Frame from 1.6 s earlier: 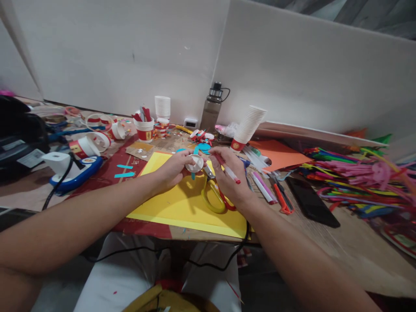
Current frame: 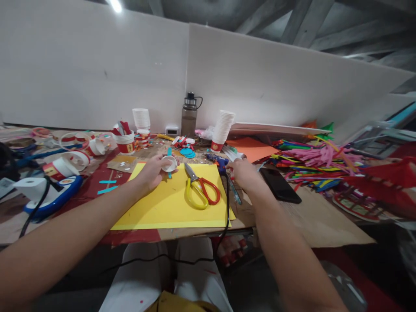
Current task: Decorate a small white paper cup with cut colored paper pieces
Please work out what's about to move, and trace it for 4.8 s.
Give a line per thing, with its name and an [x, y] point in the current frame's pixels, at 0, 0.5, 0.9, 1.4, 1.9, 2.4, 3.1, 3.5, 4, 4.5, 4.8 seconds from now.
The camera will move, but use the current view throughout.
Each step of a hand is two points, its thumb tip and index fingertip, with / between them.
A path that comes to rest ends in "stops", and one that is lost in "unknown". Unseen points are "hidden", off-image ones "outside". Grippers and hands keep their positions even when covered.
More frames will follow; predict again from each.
small white and red paper cup with blue tabs: [168, 164] [166, 163] [170, 165] [175, 167] [177, 174] [177, 175] [177, 175] [174, 175] stops
white marker with red ends: [222, 176] [237, 181] stops
pink marker: [240, 176] [239, 175] [238, 173] [241, 161] [236, 172] [231, 177] stops
left hand: [173, 163]/[174, 156] [169, 162]/[169, 154] [176, 164]/[174, 159] [180, 166]/[179, 161] [180, 173]/[178, 166] [179, 159]/[177, 160] [177, 159]/[178, 163] [168, 149]/[169, 152] [165, 142]/[156, 157] [164, 144]/[159, 156] [165, 145]/[161, 160]
right hand: [233, 171]/[226, 170] [241, 170]/[240, 171] [236, 170]/[241, 176] [242, 166]/[244, 164] [235, 169]/[240, 172] [233, 163]/[232, 160] [187, 176]/[190, 163] [172, 177]/[175, 169] [171, 168]/[173, 161] [181, 161]/[174, 164] [170, 165]/[174, 175]

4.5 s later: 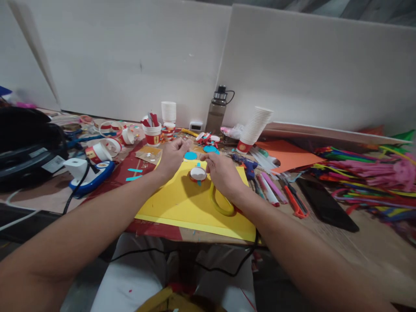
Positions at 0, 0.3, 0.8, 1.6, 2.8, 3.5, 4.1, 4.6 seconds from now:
red paper strip: hidden hidden hidden hidden [159, 111] [154, 117] [157, 100] [180, 143]
left hand: [192, 140]/[186, 152] [194, 141]/[188, 156] [196, 141]/[190, 156] [191, 145]/[188, 149] [186, 141]/[182, 145] [187, 141]/[181, 148] [186, 140]/[183, 146] [181, 130]/[188, 132]
right hand: [208, 160]/[200, 162] [197, 162]/[200, 173] [194, 164]/[195, 175] [158, 117]/[158, 115] [161, 103]/[161, 105] [153, 110]/[154, 111] [164, 81]/[162, 83] [184, 155]/[178, 160]

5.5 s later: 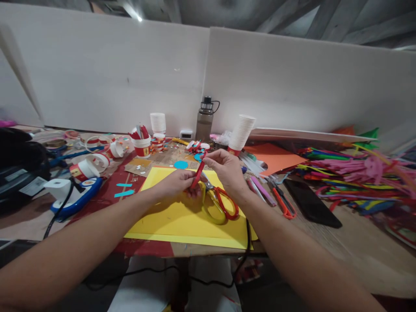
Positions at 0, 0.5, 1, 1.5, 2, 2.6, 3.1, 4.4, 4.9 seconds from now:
red paper strip: [198, 173] [198, 174] [195, 181] [195, 181] [195, 180] [195, 180] [193, 180] [193, 175] [192, 174]
left hand: [203, 178]/[209, 182] [201, 173]/[205, 177] [204, 176]/[202, 184] [204, 174]/[203, 184] [206, 174]/[203, 185] [206, 175]/[202, 186] [205, 173]/[201, 186] [203, 171]/[200, 179] unknown
right hand: [202, 159]/[205, 159] [201, 161]/[207, 154] [198, 165]/[201, 159] [197, 169]/[197, 171] [197, 167]/[196, 170] [198, 166]/[197, 170] [197, 166]/[196, 166] [211, 171]/[221, 106] unknown

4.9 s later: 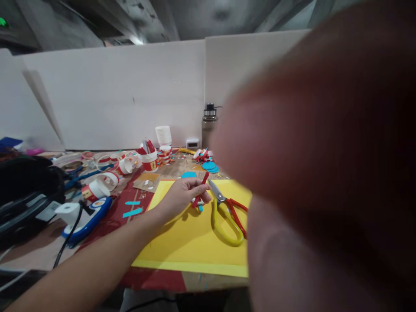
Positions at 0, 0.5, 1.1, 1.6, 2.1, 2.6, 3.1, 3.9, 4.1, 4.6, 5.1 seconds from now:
red paper strip: [199, 188] [198, 187] [198, 191] [201, 194] [199, 195] [199, 193] [200, 194] [204, 176] [202, 173] [193, 181] [194, 185]

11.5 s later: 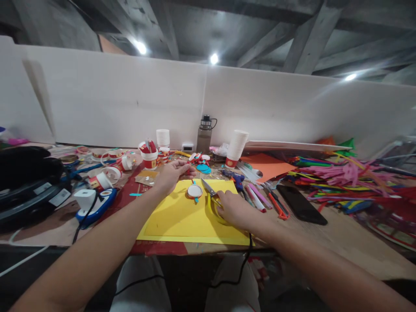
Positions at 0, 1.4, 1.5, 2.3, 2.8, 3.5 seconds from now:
red paper strip: [192, 174] [183, 180] stops
scissors with yellow and red handles: [216, 202] [222, 184] stops
right hand: [219, 205]/[219, 200] [211, 186]/[213, 190] [210, 188]/[214, 192] [210, 189]/[212, 193] [210, 191]/[215, 195] [210, 192]/[217, 197]

